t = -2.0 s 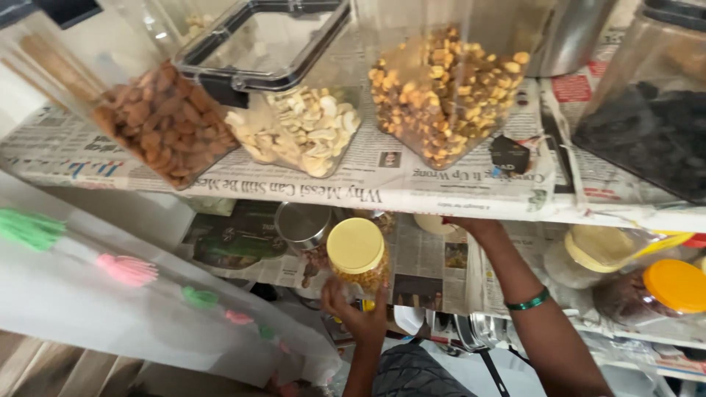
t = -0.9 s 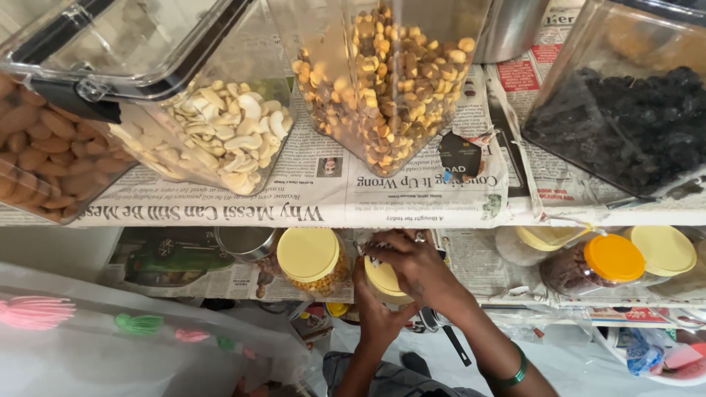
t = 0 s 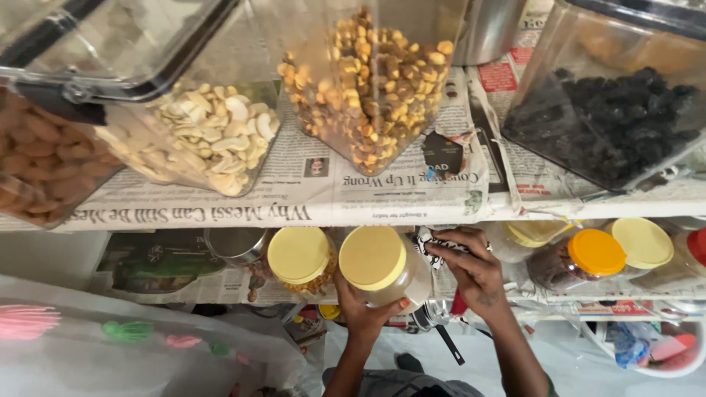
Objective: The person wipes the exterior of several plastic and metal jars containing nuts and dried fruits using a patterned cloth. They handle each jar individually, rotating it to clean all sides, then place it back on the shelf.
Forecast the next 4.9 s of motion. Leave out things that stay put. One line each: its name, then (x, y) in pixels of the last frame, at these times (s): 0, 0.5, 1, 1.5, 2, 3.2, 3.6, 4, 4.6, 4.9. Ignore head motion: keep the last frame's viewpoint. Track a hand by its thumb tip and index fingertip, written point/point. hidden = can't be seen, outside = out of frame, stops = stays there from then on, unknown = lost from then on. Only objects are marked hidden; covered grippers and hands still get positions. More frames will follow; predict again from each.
cream-lidded jar of beige powder: (384, 266) (399, 264) (392, 266) (391, 272) (395, 276) (382, 237) hidden hidden hidden hidden
black, white and red patterned cloth: (435, 249) (419, 259) (422, 252) (423, 256) (430, 254) (420, 289) (444, 290) (469, 321) (482, 324) (491, 335)
clear jar with bright yellow lid and label: (524, 237) (524, 237) (524, 237) (524, 237) (524, 237) (524, 237) (524, 237) (524, 237) (524, 237) (512, 247)
left hand: (406, 299)/(355, 258) (419, 287)/(378, 249) (388, 282)/(358, 245) (397, 296)/(366, 245) (392, 297)/(361, 256) (404, 243)/(353, 222) (387, 205)/(368, 191) (399, 221)/(359, 201) (519, 268)/(472, 220) (529, 255)/(494, 223)
right hand: (446, 264)/(429, 249) (426, 278)/(419, 255) (424, 266)/(419, 242) (427, 273)/(419, 248) (435, 271)/(428, 247) (431, 268)/(418, 270) (459, 283)/(445, 278) (484, 315)/(465, 312) (505, 318)/(485, 317) (515, 338)/(494, 327)

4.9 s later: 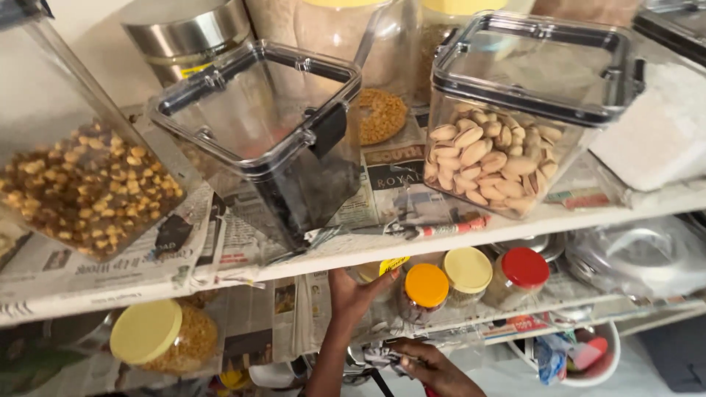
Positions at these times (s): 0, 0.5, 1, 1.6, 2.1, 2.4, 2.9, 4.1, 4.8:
black, white and red patterned cloth: (384, 356) (385, 339) (349, 293) (330, 294) (322, 301) (326, 304) (320, 302) (327, 279) (327, 279)
clear jar with bright yellow lid and label: (377, 270) (315, 279) (325, 297) (330, 287) (322, 302) (326, 305) (322, 304) (314, 281) (314, 281)
small green bottle with red end: hidden hidden hidden hidden hidden hidden hidden (423, 263) (326, 310)
left hand: (395, 277)/(369, 247) (345, 304)/(290, 276) (348, 326)/(300, 287) (348, 329)/(311, 293) (350, 333)/(302, 291) (352, 334)/(304, 293) (346, 335)/(302, 294) (285, 309)/(245, 283) (331, 317)/(335, 291)
right hand: (403, 358)/(392, 348) (389, 347)/(377, 334) (360, 309)/(345, 288) (441, 245)/(430, 219) (510, 161)/(510, 140) (528, 162)/(529, 141) (538, 156)/(540, 137) (432, 256)/(431, 240) (321, 330)/(329, 300)

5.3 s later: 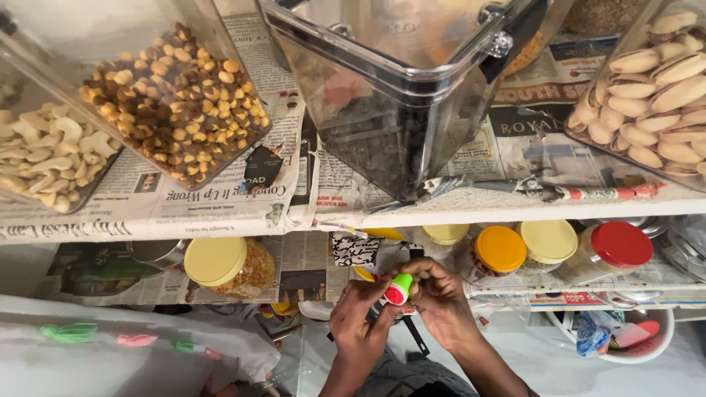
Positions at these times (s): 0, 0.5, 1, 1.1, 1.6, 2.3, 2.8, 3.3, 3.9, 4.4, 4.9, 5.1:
black, white and red patterned cloth: (373, 253) (373, 253) (373, 253) (373, 253) (373, 253) (373, 253) (373, 253) (351, 249) (378, 274) (369, 241) (368, 273) (390, 266)
left hand: (399, 300)/(384, 279) (410, 300)/(395, 277) (395, 294)/(386, 302) (397, 298)/(384, 303) (375, 293)/(364, 285) (370, 298)/(363, 287) (379, 311)/(321, 267) (388, 279)/(362, 249) (403, 282)/(350, 240) (401, 283)/(350, 242) stops
right hand: (413, 290)/(406, 271) (409, 287)/(401, 270) (401, 285)/(393, 270) (408, 281)/(404, 266) (557, 196)/(566, 181) (553, 161)/(562, 145) (441, 255)/(439, 239) (359, 278)/(346, 258) (418, 291)/(387, 279) (400, 262)/(366, 234) (406, 290)/(364, 275) (431, 280)/(389, 265)

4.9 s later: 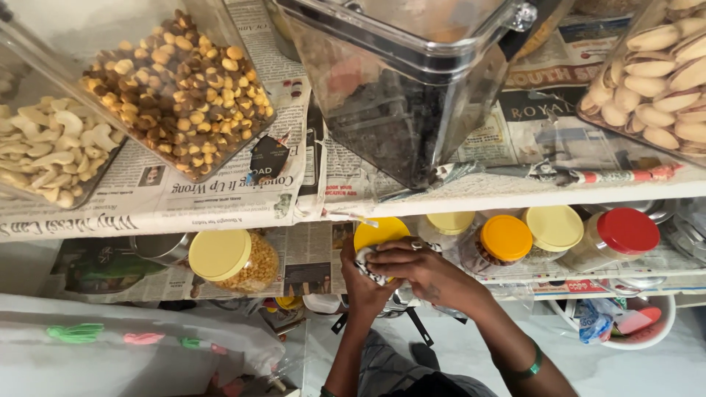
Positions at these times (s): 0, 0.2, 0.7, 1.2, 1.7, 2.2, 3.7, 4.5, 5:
black, white and red patterned cloth: (374, 265) (395, 257) (365, 239) (366, 235) (365, 244) (370, 244) (389, 250) (398, 273) (426, 271)
clear jar with bright yellow lid and label: (379, 249) (379, 250) (351, 253) (350, 247) (347, 255) (347, 258) (363, 283) (354, 230) (384, 218)
left hand: (405, 273)/(355, 236) (402, 273)/(353, 235) (377, 275)/(349, 252) (363, 275)/(319, 249) (361, 281)/(327, 252) (353, 291)/(328, 257) (347, 307)/(331, 263) (380, 245)/(328, 216) (364, 215)/(320, 199)
right hand: (414, 281)/(371, 267) (439, 270)/(396, 256) (378, 254)/(367, 236) (374, 246)/(368, 226) (377, 257)/(368, 237) (381, 246)/(372, 233) (406, 263)/(390, 246) (401, 262)/(390, 259) (435, 263)/(424, 252)

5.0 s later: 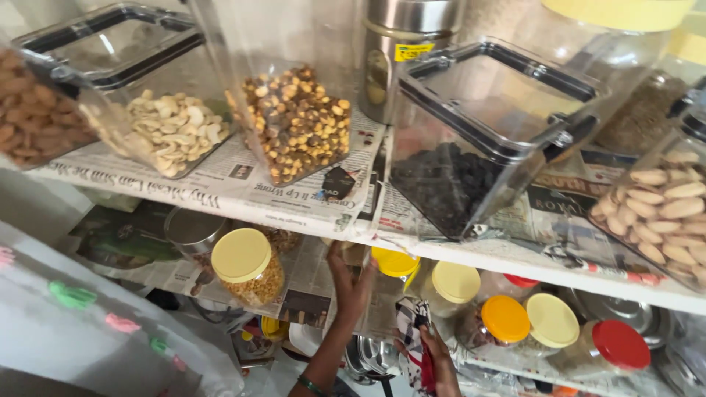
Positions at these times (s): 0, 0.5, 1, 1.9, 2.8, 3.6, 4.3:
cream-lidded jar of beige powder: (355, 254) (336, 239) (328, 291) (322, 303) (331, 295) stops
black, white and red patterned cloth: (414, 336) (413, 340) (381, 335) (315, 276) (348, 304) (323, 273) (360, 309)
left hand: (376, 261)/(339, 236) (357, 232)/(325, 208) (353, 313)/(305, 274) (347, 323)/(298, 278) (348, 324)/(300, 277) (351, 324)/(299, 276) (344, 326)/(300, 277)
right hand: (426, 328)/(417, 316) (423, 335)/(410, 324) (394, 355)/(381, 325) (341, 296)/(312, 275) (381, 323)/(340, 305) (352, 288)/(317, 270) (396, 328)/(354, 307)

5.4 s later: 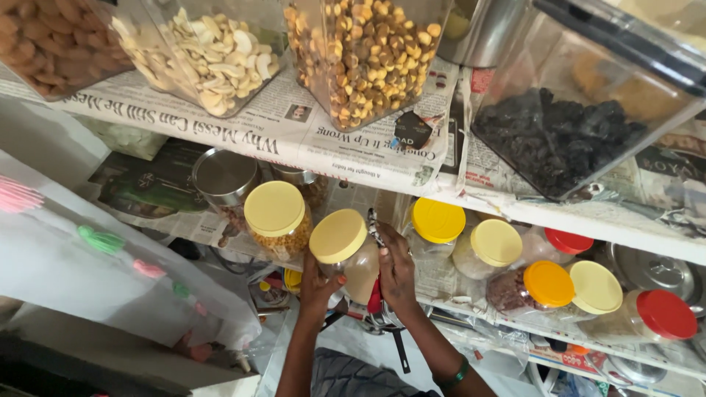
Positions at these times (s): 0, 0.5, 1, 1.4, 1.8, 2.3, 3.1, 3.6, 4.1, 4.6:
black, white and red patterned cloth: (376, 237) (386, 241) (383, 242) (380, 268) (387, 254) (391, 247) (388, 249) (388, 252) (380, 256) (379, 253)
left hand: (346, 277)/(320, 241) (363, 276)/(333, 235) (351, 260)/(326, 232) (354, 257)/(330, 232) (344, 266)/(329, 238) (362, 272)/(325, 240) (359, 280)/(339, 242) (348, 279)/(325, 243) (362, 282)/(321, 246) (347, 277)/(322, 247)
right hand: (384, 249)/(378, 227) (388, 257)/(387, 233) (382, 261)/(382, 237) (372, 289)/(375, 263) (385, 269)/(391, 241) (389, 264)/(394, 237) (388, 268)/(389, 242) (384, 272)/(388, 244) (378, 276)/(380, 249) (379, 272)/(381, 245)

